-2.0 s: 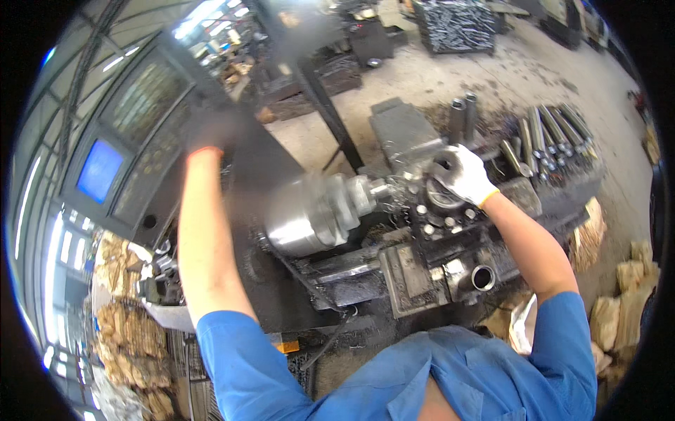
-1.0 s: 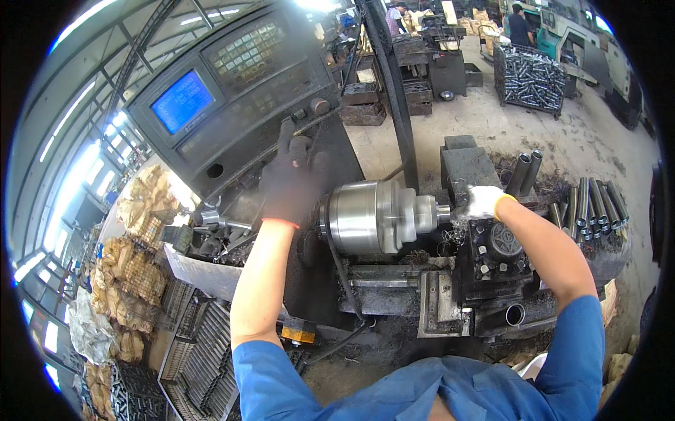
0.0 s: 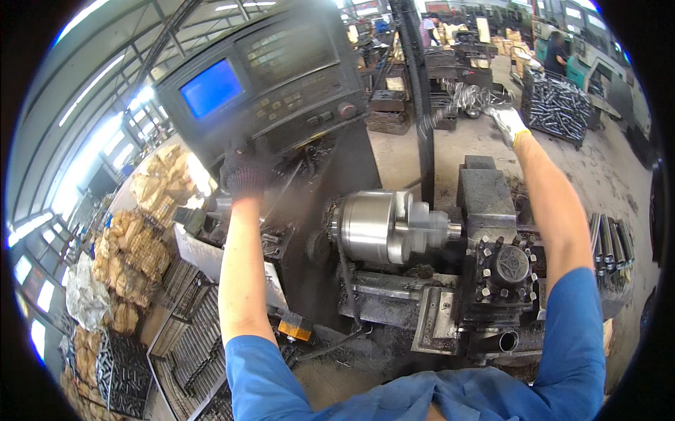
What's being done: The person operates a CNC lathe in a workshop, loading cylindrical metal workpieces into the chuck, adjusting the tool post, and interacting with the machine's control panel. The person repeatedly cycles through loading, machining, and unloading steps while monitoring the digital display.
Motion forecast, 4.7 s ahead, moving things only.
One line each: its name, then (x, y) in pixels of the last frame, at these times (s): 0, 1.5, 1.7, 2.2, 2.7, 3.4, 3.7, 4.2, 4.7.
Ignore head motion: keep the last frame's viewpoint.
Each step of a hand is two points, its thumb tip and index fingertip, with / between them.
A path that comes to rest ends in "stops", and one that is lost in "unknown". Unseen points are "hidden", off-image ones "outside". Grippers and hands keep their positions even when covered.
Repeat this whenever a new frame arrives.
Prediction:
steel plug gauge: (567, 267) (567, 267) (567, 267) hidden hidden (564, 223) (493, 217) (461, 243) (463, 243)
left hand: (264, 140)/(247, 140) (282, 70)/(263, 72) (271, 124)/(250, 125) (255, 137)/(240, 132) (396, 290)/(392, 257) (419, 220)/(412, 200) (409, 195)/(394, 194) stops
right hand: (491, 124)/(488, 117) (501, 237)/(502, 235) (502, 235)/(504, 234) (500, 237)/(497, 228) (572, 240)/(572, 230) (569, 232)/(563, 226) (497, 229)/(495, 220) (469, 249)/(465, 242) (468, 248)/(464, 242)

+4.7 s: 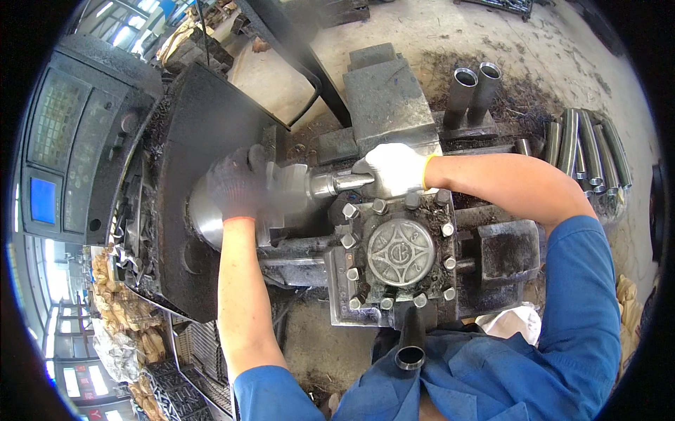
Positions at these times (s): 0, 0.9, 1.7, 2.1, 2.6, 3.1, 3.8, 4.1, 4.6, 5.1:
steel plug gauge: (365, 179) (362, 177) (399, 160) (394, 108) (368, 178) (363, 177) (362, 178) (363, 176) (357, 175) (354, 180)
right hand: (367, 191)/(362, 179) (365, 187)/(360, 177) (405, 170)/(398, 165) (401, 95)/(400, 91) (379, 188)/(376, 176) (371, 190)/(364, 175) (369, 190)/(364, 180) (366, 189)/(360, 176) (363, 185)/(359, 179) (361, 192)/(364, 189)

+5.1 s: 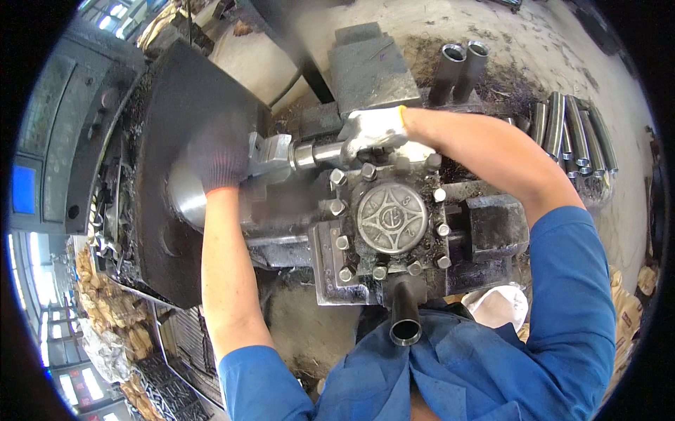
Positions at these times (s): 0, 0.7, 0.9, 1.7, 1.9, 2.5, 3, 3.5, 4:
steel plug gauge: (340, 152) (340, 150) (340, 150) (518, 146) (519, 164) (526, 181) stops
steel tube: (303, 156) (303, 156) (303, 156) (303, 156) (303, 156) (303, 156) (303, 156) (296, 133) hidden
left hand: (240, 117)/(228, 123) (237, 115)/(228, 125) (236, 116)/(228, 127) (231, 118)/(216, 112) (265, 193)/(245, 174) (220, 312)/(217, 311) (250, 297)/(246, 291) (317, 189)/(299, 152) (320, 169)/(305, 133)
right hand: (347, 164)/(349, 162) (347, 163)/(345, 155) (348, 163)/(340, 153) (502, 150)/(508, 136) (509, 167)/(513, 154) (534, 161)/(531, 133) (482, 128)/(469, 105) (323, 164)/(324, 138) (333, 169)/(329, 161)

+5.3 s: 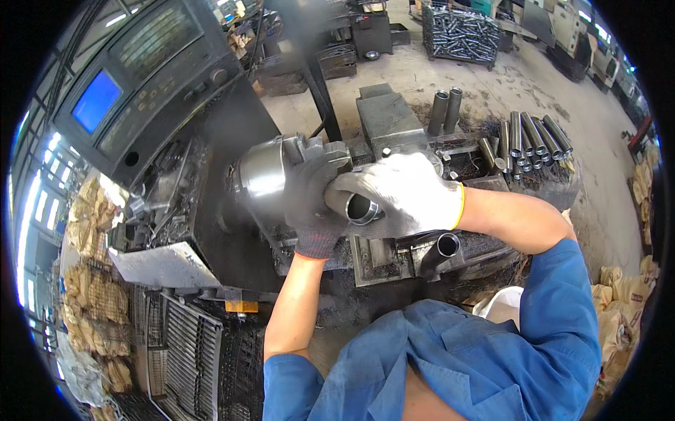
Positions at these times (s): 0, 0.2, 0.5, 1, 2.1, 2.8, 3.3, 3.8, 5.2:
steel plug gauge: (499, 165) (499, 165) (499, 165) (499, 165) hidden hidden hidden hidden (517, 145)
steel tube: (348, 198) (338, 217) (332, 224) (334, 229) (360, 269) (448, 255) (449, 256) (449, 256) (429, 256)
steel tube: (439, 255) (439, 255) (439, 255) (439, 255) (469, 211) (385, 140) (368, 159) (345, 162) (359, 156)
left hand: (350, 185)/(334, 166) (335, 189)/(321, 173) (335, 190)/(316, 174) (364, 231)/(349, 206) (395, 275)/(394, 270) (454, 272)/(443, 244) (253, 327)/(262, 319) (234, 320)/(247, 322) (441, 272)/(428, 259)
right hand: (356, 227)/(344, 185) (354, 238)/(332, 202) (352, 249)/(332, 216) (343, 247)/(332, 208) (488, 213)/(483, 185) (413, 138)/(411, 133) (394, 167)/(389, 159) (353, 159)/(354, 159) (525, 156)/(517, 151)

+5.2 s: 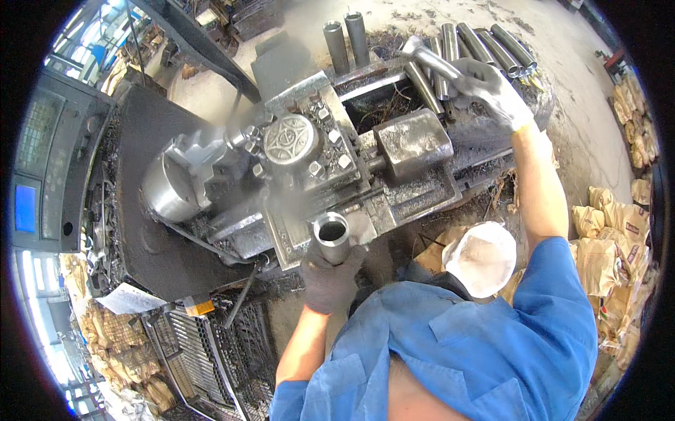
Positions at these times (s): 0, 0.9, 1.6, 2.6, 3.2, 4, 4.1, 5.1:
steel plug gauge: (439, 65) (362, 224) (356, 226) (379, 253) (383, 254) (390, 252) (390, 252) (373, 245)
steel tube: (333, 239) (355, 290) (351, 291) (337, 281) (344, 279) (350, 276) (349, 274) (352, 270)
left hand: (361, 249)/(345, 234) (350, 259)/(366, 259) (353, 260)/(364, 257) (334, 294)/(320, 270) (337, 286)/(329, 263) (340, 287)/(330, 264) (338, 284)/(329, 264) (366, 279)/(343, 257)
right hand: (453, 79)/(442, 73) (335, 226)/(327, 223) (339, 230)/(334, 226) (374, 257)/(378, 252) (382, 259)/(384, 254) (394, 258)/(394, 250) (395, 257)/(395, 250) (368, 216)/(358, 208)

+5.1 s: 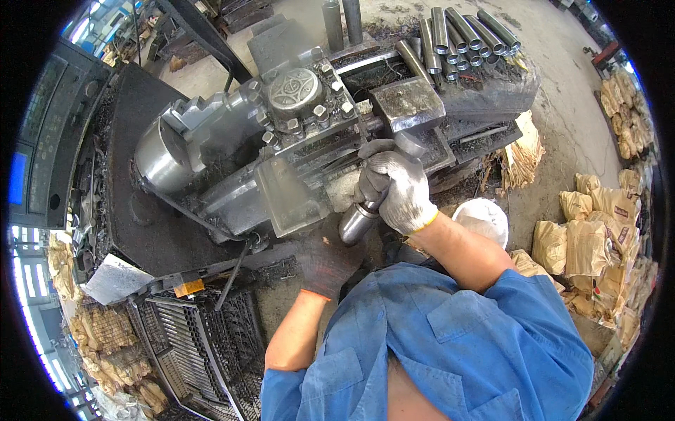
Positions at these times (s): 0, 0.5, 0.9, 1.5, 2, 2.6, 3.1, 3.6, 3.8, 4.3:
steel plug gauge: (377, 194) (382, 175) (432, 165) (400, 58) (409, 62) (422, 67) stops
steel tube: (353, 225) (352, 228) (366, 229) (316, 213) (320, 215) (320, 208) (298, 218) (355, 196) (361, 183) (362, 168)
steel depth caliper: hidden hidden (520, 61) (520, 61) (520, 61) (519, 45) (549, 28) (578, 15) outside (386, 129)
left hand: (366, 239)/(342, 216) (373, 244)/(356, 227) (391, 233)/(370, 209) (362, 207)/(352, 195) (357, 211)/(354, 191) (357, 202)/(338, 181) (336, 207)/(314, 187) (377, 196)/(371, 180) (380, 190)/(369, 166) (379, 181)/(354, 150)
right hand: (373, 159)/(362, 152) (361, 169)/(352, 162) (405, 170)/(394, 151) (418, 61)/(412, 60) (408, 87)/(402, 84) (529, 33)/(531, 36) (527, 53)/(526, 55) (593, 42)/(587, 35) unknown

